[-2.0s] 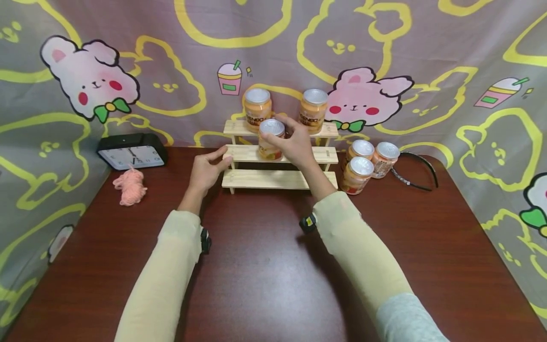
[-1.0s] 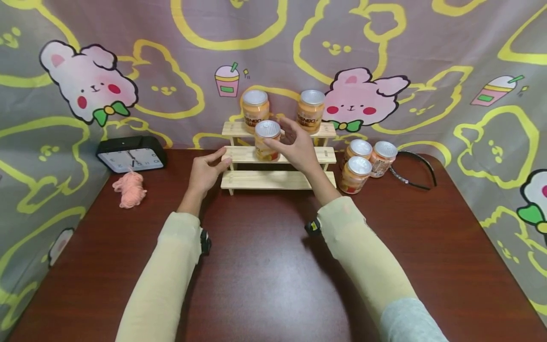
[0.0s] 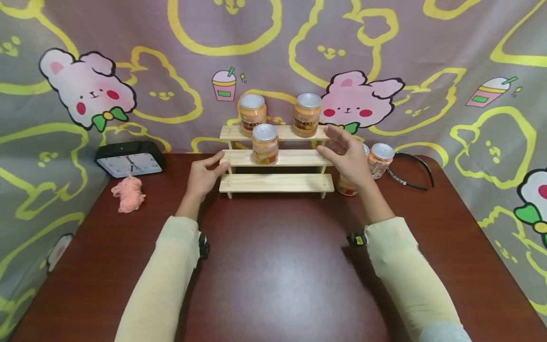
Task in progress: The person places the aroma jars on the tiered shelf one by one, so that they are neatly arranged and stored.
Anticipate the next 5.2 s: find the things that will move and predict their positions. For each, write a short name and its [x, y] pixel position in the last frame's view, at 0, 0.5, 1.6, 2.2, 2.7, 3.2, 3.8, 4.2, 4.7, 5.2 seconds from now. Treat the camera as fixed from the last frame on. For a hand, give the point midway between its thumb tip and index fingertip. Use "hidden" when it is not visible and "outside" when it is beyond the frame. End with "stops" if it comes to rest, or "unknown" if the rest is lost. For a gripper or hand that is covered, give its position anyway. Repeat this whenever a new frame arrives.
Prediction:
orange aroma jar with red and yellow label: [346, 183] [346, 183] [352, 177] [352, 177] [352, 177] [354, 175] [352, 168] [347, 163] [330, 153] [315, 150]
right hand: [323, 137] [346, 145] [356, 164] [352, 167] [351, 166] [354, 165] [356, 154] [349, 148] [330, 140] [313, 136]

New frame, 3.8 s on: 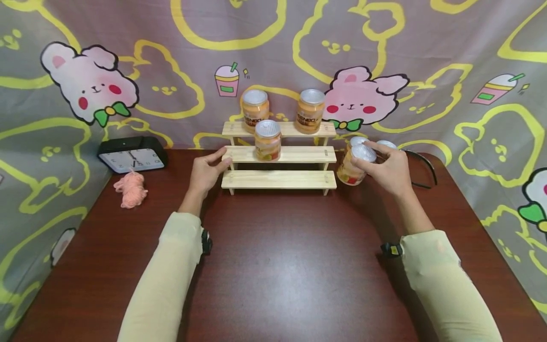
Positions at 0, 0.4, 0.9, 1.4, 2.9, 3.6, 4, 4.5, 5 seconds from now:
orange aroma jar with red and yellow label: [356, 165] [350, 160] [333, 151] [318, 148] [299, 141] stops
right hand: [359, 151] [353, 145] [334, 137] [317, 133] [295, 128] [290, 127] [292, 127] [305, 127] [327, 130]

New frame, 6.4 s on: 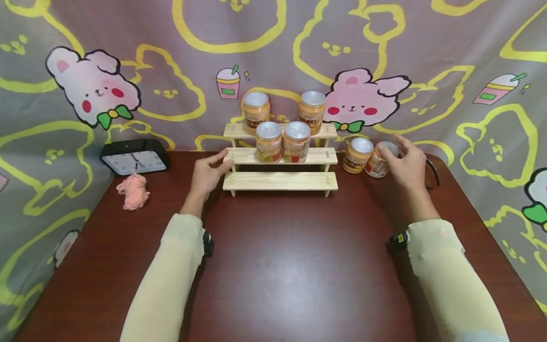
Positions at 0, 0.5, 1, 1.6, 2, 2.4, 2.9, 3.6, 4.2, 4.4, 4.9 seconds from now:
orange aroma jar with pale pink label: [381, 160] [383, 160] [381, 159] [386, 159] [386, 160] [385, 159] [367, 157] [338, 164] [312, 170] [303, 173] [281, 174]
right hand: [387, 139] [389, 145] [385, 149] [389, 149] [389, 149] [388, 148] [372, 146] [338, 154] [310, 160] [301, 162] [277, 164]

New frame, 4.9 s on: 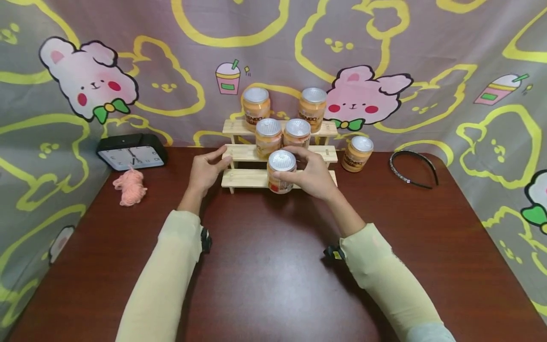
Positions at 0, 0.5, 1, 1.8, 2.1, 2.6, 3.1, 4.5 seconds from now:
orange aroma jar with pale pink label: [281, 172] [261, 172] [249, 171] [242, 167] stops
right hand: [277, 162] [256, 163] [243, 162] [239, 153] [242, 153] [257, 159] [291, 154] [367, 136]

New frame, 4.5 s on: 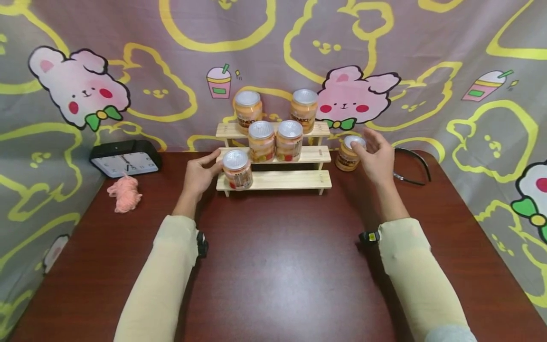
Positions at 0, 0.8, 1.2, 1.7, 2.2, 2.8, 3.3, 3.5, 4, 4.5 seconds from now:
orange aroma jar with brown label: [350, 153] [350, 153] [350, 154] [352, 154] [353, 153] [347, 151] [340, 156] [334, 158] [319, 164] [308, 168]
right hand: [359, 135] [355, 143] [354, 143] [355, 143] [356, 142] [349, 138] [343, 144] [336, 147] [320, 154] [309, 159]

